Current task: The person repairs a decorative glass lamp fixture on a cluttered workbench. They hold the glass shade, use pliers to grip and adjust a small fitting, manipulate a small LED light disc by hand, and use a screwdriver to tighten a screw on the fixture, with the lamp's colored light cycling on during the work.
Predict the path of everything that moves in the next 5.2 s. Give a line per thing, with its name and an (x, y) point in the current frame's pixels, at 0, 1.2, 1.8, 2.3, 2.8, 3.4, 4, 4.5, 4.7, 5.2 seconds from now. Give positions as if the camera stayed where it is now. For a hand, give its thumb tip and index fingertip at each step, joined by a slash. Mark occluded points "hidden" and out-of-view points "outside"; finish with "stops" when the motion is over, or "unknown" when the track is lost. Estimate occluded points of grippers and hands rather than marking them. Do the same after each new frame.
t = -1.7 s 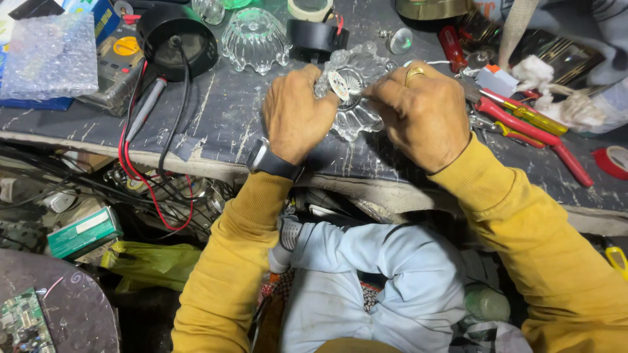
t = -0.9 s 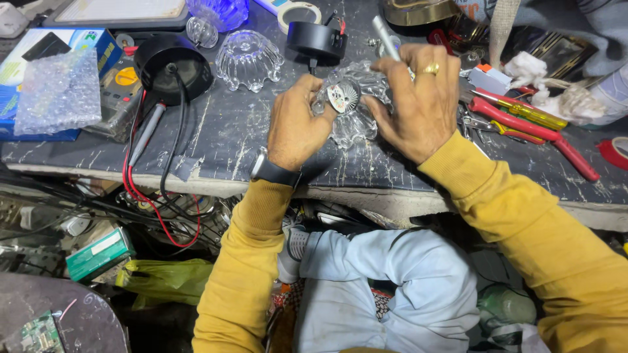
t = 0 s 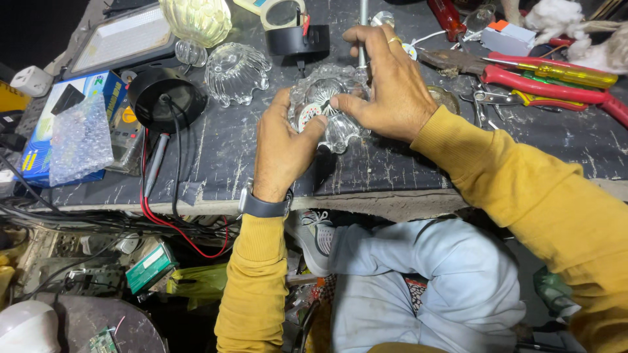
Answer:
fluted clear glass lamp shade: (332, 106) (328, 111) (329, 115) (317, 109) (313, 105) (317, 110) (327, 110) (317, 110) (321, 114) (312, 118)
small round LED disc with dark chips: (311, 117) (308, 123) (304, 125) (297, 121) (297, 122) (301, 125) (309, 128) stops
silver metal tube: (363, 27) (328, 82) (356, 130) (340, 118) (338, 112) (374, 105) (414, 33) (432, 41) stops
left hand: (321, 120)/(308, 95) (323, 116)/(303, 94) (312, 121)/(298, 92) (305, 119)/(287, 87) (317, 133)/(281, 73) (315, 141)/(303, 73) (295, 124)/(309, 78) (286, 105)/(310, 77) (300, 109)/(310, 76) (280, 105)/(304, 78)
right hand: (337, 101)/(351, 34) (328, 108)/(338, 82) (361, 146)/(362, 128) (331, 131)/(332, 117) (337, 121)/(328, 106) (378, 114)/(372, 97) (413, 51)/(419, 39) (319, 159)/(313, 117) (336, 134)/(341, 121) (321, 135)/(313, 125)

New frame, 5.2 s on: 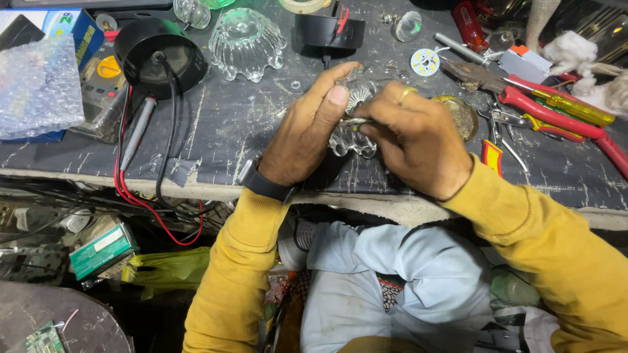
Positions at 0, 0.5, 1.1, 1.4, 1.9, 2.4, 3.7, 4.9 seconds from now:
fluted clear glass lamp shade: (361, 108) (363, 109) (330, 117) (307, 95) (297, 90) (338, 99) (269, 114) (268, 103)
small round LED disc with dark chips: (355, 122) (368, 119) hidden hidden hidden hidden hidden hidden
black round lamp base with short red wires: (329, 32) (329, 32) (411, 53) (390, 62) (398, 75) (425, 71) (391, 134) (394, 137)
left hand: (339, 89)/(353, 63) (342, 91)/(346, 62) (316, 87)/(341, 74) (287, 65)/(328, 63) (357, 107)/(366, 70) (335, 138)/(324, 76) (286, 137)/(263, 77) (288, 137)/(270, 65)
right hand: (363, 128)/(359, 115) (392, 130)/(390, 120) (441, 17)/(441, 6) (428, 32)/(413, 59) (420, 92)/(411, 77) (460, 65)/(452, 55) (354, 105)/(366, 103) (367, 103)/(366, 115)

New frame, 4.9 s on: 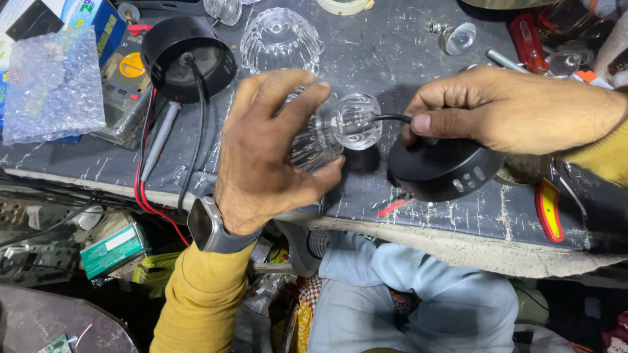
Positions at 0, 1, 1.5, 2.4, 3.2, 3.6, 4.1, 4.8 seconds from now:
fluted clear glass lamp shade: (319, 129) (350, 125) (345, 140) (411, 148) (436, 141) stops
small round LED disc with dark chips: hidden hidden hidden (378, 207) (401, 205) (407, 199) (404, 196) (441, 199)
black round lamp base with short red wires: (444, 165) (423, 123) (417, 67) stops
wire stripper with red and yellow handles: (549, 196) (549, 196) (549, 196) (549, 196) (549, 196) (584, 188) outside outside
left hand: (333, 163)/(325, 87) (352, 155)/(337, 88) (318, 101)/(273, 6) (389, 188)/(387, 168) (403, 193)/(406, 174) (415, 200)/(411, 175) (410, 190)/(408, 181) (441, 184)/(438, 178)
right hand: (419, 128)/(414, 137) (415, 119)/(414, 82) (336, 178)/(367, 88) (423, 158)/(444, 103) (621, 166)/outside (566, 222)/(602, 154) outside (621, 249)/outside

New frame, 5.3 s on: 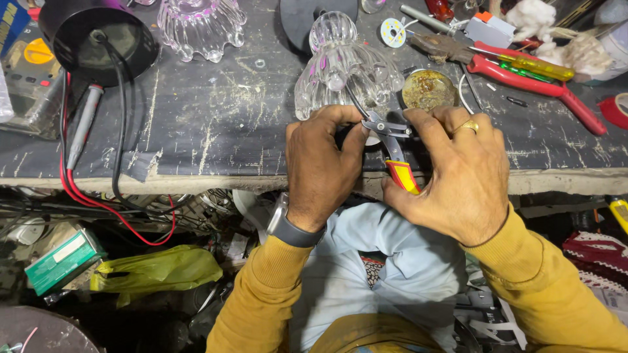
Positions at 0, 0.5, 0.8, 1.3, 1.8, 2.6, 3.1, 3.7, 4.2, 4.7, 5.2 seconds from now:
right hand: (388, 183)/(406, 112) (390, 182)/(401, 116) (387, 183)/(399, 119) (381, 185)/(398, 117) (376, 181)/(399, 117) (385, 187)/(404, 116) (382, 191)/(399, 117) (377, 184)/(400, 109) (377, 189)/(401, 119) (374, 185)/(399, 113) (373, 186)/(400, 115)

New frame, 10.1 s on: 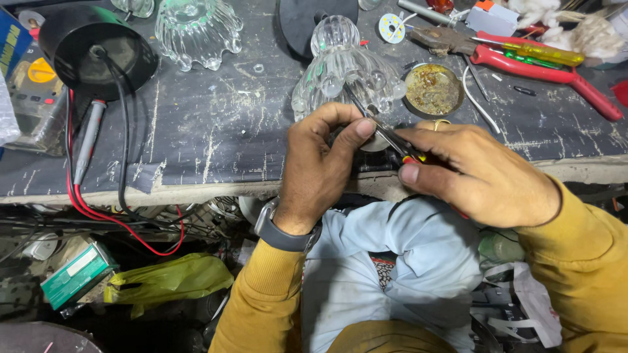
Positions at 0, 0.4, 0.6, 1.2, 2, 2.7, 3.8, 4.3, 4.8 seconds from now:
small round LED disc with dark chips: (375, 140) (374, 142) (377, 139) (376, 139) (378, 139) (375, 141) (357, 150) (358, 144) (359, 150)
wire stripper with red and yellow handles: (395, 141) (408, 142) (402, 135) (392, 132) (393, 133) (409, 140) (529, 100) stops
left hand: (371, 120)/(368, 127) (362, 125)/(366, 128) (363, 122)/(367, 123) (368, 126)/(363, 121) (369, 125)/(365, 121) (366, 125)/(363, 127) (378, 153)/(352, 127) (356, 145)/(353, 144) (340, 146)/(351, 142)
right hand: (413, 176)/(394, 141) (437, 131)/(391, 164) (412, 164)/(414, 155) (394, 180)/(403, 119) (390, 176)/(403, 127) (431, 131)/(385, 159) (413, 118)/(411, 105) (364, 128)/(359, 112) (364, 126)/(349, 138)

